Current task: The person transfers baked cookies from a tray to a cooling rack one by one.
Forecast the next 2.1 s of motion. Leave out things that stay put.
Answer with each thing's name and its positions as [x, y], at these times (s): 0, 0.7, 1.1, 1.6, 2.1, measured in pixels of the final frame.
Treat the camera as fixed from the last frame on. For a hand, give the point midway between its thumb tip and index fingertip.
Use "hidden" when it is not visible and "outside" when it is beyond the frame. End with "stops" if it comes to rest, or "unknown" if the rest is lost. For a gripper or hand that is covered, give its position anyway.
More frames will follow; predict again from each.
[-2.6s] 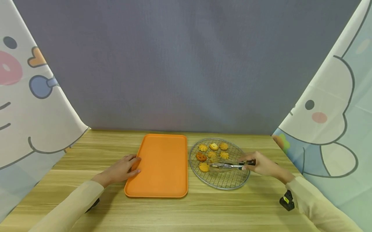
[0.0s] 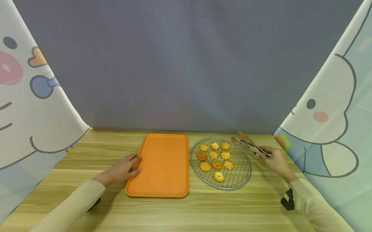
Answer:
metal tongs with black handles: [252, 146] [258, 148] stops
right hand: [261, 153] [268, 155] [267, 157] [267, 160] [267, 160]

